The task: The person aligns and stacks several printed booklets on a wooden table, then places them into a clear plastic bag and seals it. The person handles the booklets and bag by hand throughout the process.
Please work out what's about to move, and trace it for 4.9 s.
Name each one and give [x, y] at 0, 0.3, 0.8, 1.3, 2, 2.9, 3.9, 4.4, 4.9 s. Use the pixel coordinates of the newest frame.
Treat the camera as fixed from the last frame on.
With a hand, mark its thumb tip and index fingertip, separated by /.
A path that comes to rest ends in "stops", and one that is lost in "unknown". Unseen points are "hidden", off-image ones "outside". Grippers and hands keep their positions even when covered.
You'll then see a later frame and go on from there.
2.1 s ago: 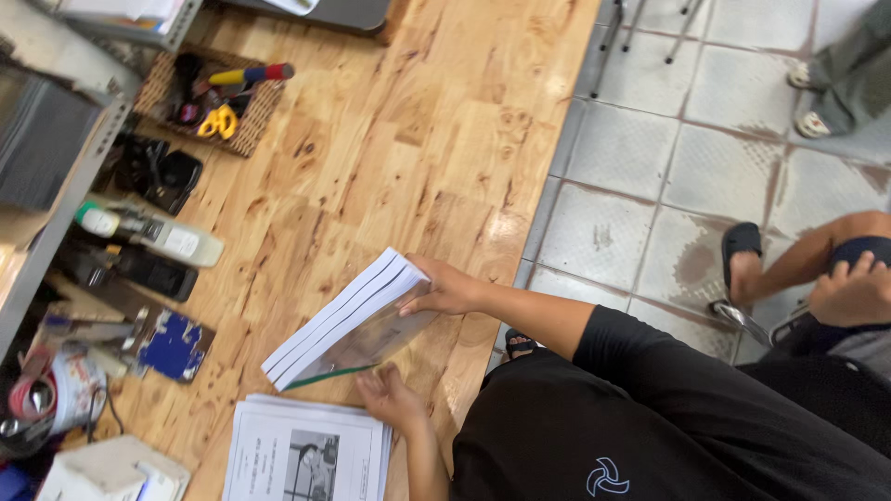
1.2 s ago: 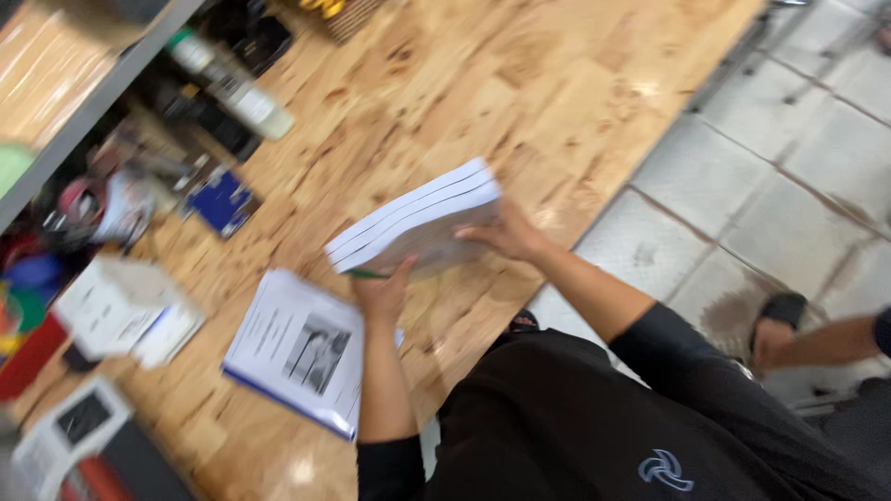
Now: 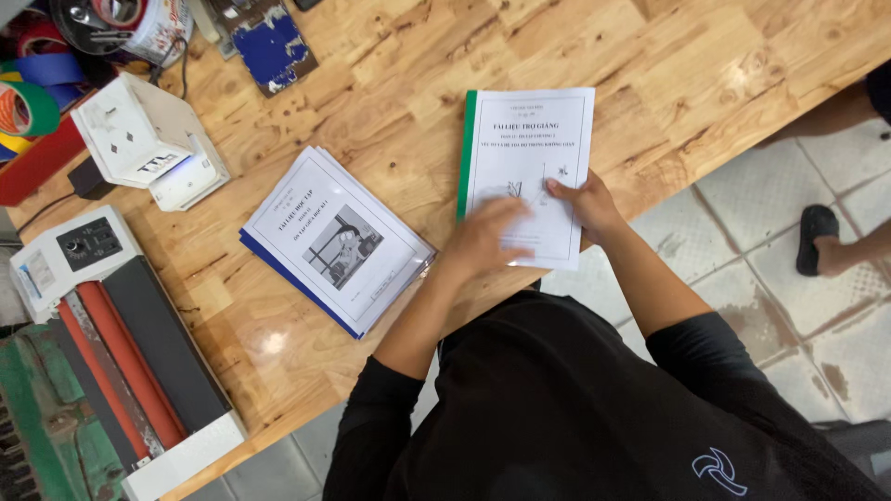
stack of booklets with green, yellow and red spines: [525, 175] [521, 173] [510, 170] [525, 175] [532, 178] [545, 182] [530, 174] stops
left hand: [525, 250]/[520, 209] [510, 243]/[509, 237] [405, 239]/[390, 228] [501, 249]/[487, 214] [492, 191]/[476, 163] [542, 262]/[554, 247] [421, 193]/[432, 176] [414, 187]/[431, 172] [428, 188]/[438, 171]
right hand: [547, 184]/[549, 172] [588, 158]/[553, 161] [552, 183]/[548, 170] [577, 179]/[552, 175] [560, 183]/[570, 169] [578, 188]/[560, 182] [614, 199]/[576, 190] [613, 203]/[569, 193] [590, 203]/[565, 197]

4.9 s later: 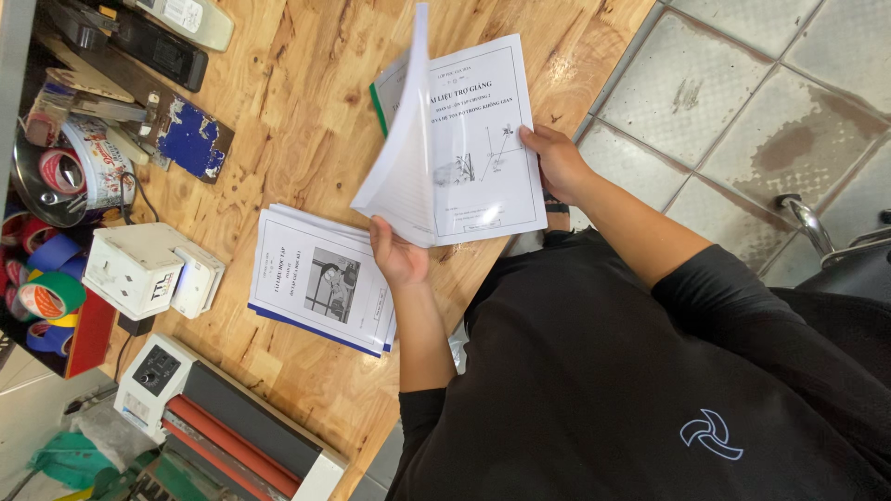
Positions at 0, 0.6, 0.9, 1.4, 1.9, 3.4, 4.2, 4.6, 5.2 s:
stack of booklets with green, yellow and red spines: [457, 142] [453, 149] [450, 138] [449, 135] [457, 131] [462, 147] [430, 120] [453, 125] [463, 130]
left hand: [378, 220]/[380, 197] [510, 238]/[506, 183] [507, 222]/[498, 190] [475, 203]/[462, 181] [423, 204]/[402, 191] [428, 165]/[385, 156] [407, 153]/[373, 122] [430, 173]/[400, 162] [454, 177]/[399, 158]
right hand: [527, 125]/[507, 132] [530, 116]/[504, 120] [524, 103]/[493, 114] [526, 96]/[497, 105] [518, 132]/[506, 121] [497, 139]/[501, 133] [489, 153]/[490, 95] [499, 137]/[492, 107] [497, 146]/[489, 124]

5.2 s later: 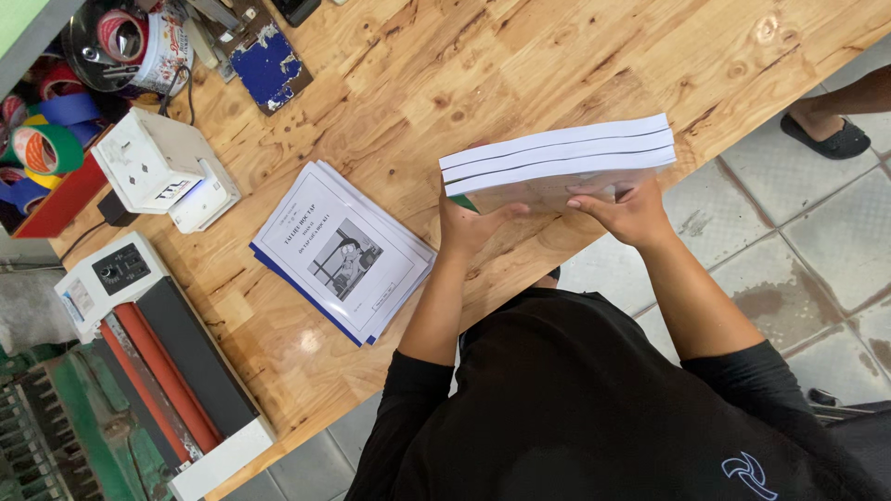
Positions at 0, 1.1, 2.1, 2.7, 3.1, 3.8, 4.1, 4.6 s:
stack of booklets with green, yellow and red spines: [557, 170] [560, 185] [565, 177] [563, 173] [561, 174] [557, 170] [565, 164] [573, 158]
left hand: [528, 207]/[488, 157] [522, 257]/[424, 137] [480, 217]/[435, 172] [482, 219]/[436, 172] [491, 219]/[423, 164] [492, 224]/[432, 171] [496, 227]/[441, 180] [506, 223]/[450, 188]

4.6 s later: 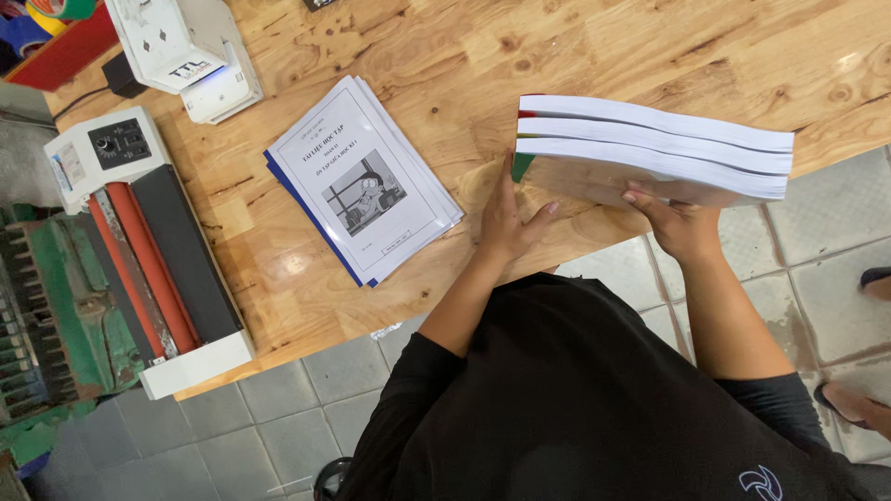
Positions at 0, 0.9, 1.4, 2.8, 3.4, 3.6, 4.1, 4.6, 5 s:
stack of booklets with green, yellow and red spines: [649, 156] [653, 152] [651, 152] [631, 160] [636, 159] [632, 159] [645, 145] [780, 157] [888, 169]
left hand: [555, 205]/[508, 153] [583, 207]/[511, 87] [554, 208]/[507, 124] [563, 229]/[531, 142] [560, 214]/[501, 126] [553, 212]/[496, 139] [539, 211]/[508, 165] [554, 239]/[530, 215] [644, 341]/[615, 254]
right hand: [627, 194]/[635, 181] [631, 190]/[638, 178] [628, 191]/[633, 178] [625, 195]/[631, 180] [624, 197]/[630, 184] [622, 197]/[629, 183] [632, 189]/[652, 160] [810, 212]/[785, 128] [810, 195]/[779, 143]

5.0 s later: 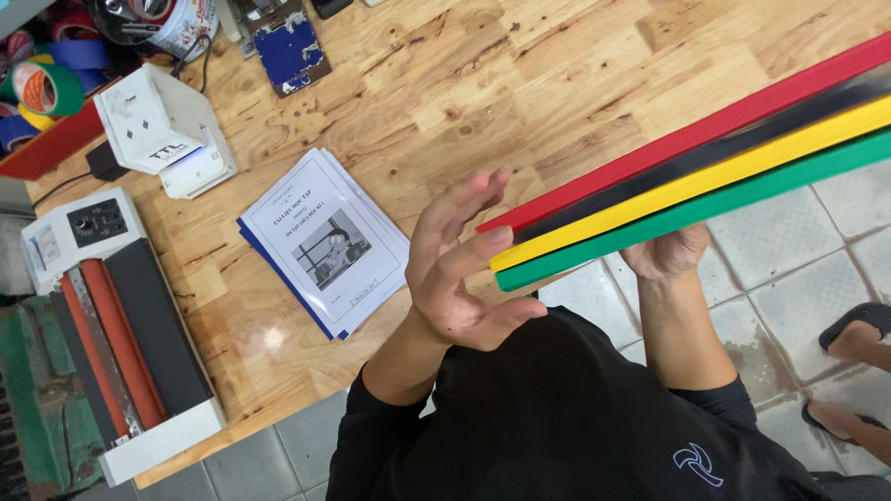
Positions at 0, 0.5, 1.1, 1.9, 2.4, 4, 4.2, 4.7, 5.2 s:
stack of booklets with green, yellow and red spines: [703, 170] [716, 170] [726, 198] [707, 190] [698, 180] [493, 201] stops
stack of booklets with blue spines: [326, 244] [326, 244] [326, 244] [326, 244] [326, 244] [310, 224] [314, 224] [329, 252] [343, 281]
left hand: [548, 304]/[512, 234] [572, 274]/[568, 248] [599, 311]/[576, 280] [583, 303]/[592, 254] [560, 294]/[582, 229] [270, 280]/[254, 269] [270, 269]/[265, 257] [280, 257]/[292, 253] [288, 323]/[259, 291]
right hand: [681, 204]/[653, 168] [666, 213]/[634, 179] [672, 241]/[663, 175] [655, 225]/[629, 203] [671, 226]/[637, 179] unknown

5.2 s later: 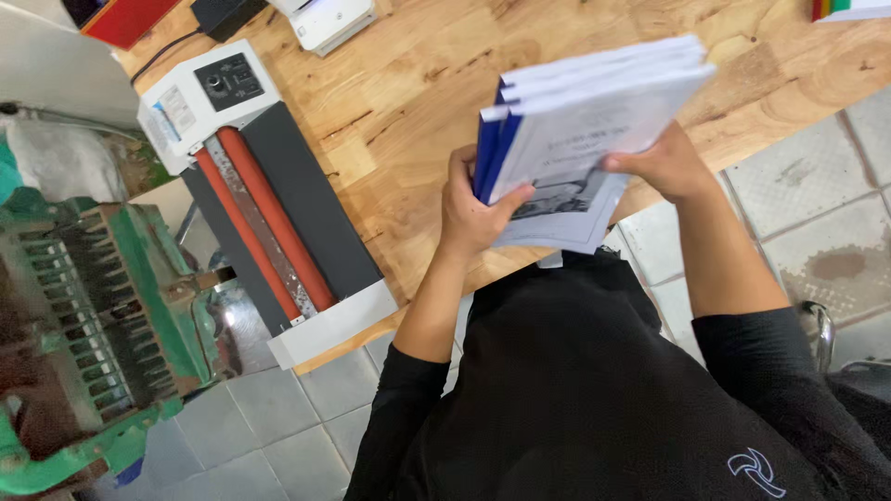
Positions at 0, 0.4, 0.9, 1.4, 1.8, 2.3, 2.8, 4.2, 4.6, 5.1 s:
stack of booklets with blue spines: [585, 139] [571, 140] [556, 116] [548, 114] [542, 125] [540, 128] [544, 125] [546, 133] [558, 122] [621, 118]
left hand: [529, 187]/[486, 154] [504, 180]/[466, 146] [509, 172]/[461, 121] [502, 167]/[454, 126] [495, 200]/[392, 145] [493, 215]/[400, 140] [490, 208]/[399, 129] [454, 200]/[407, 86] [495, 184]/[497, 132] [469, 181]/outside
right hand: [599, 167]/[617, 105] [584, 165]/[598, 125] [578, 146]/[610, 60] [571, 144]/[585, 106] [571, 144]/[584, 108] [570, 142]/[582, 108] [571, 144]/[582, 109] [578, 147]/[584, 126] [616, 152]/[644, 91] [650, 151]/[685, 86]

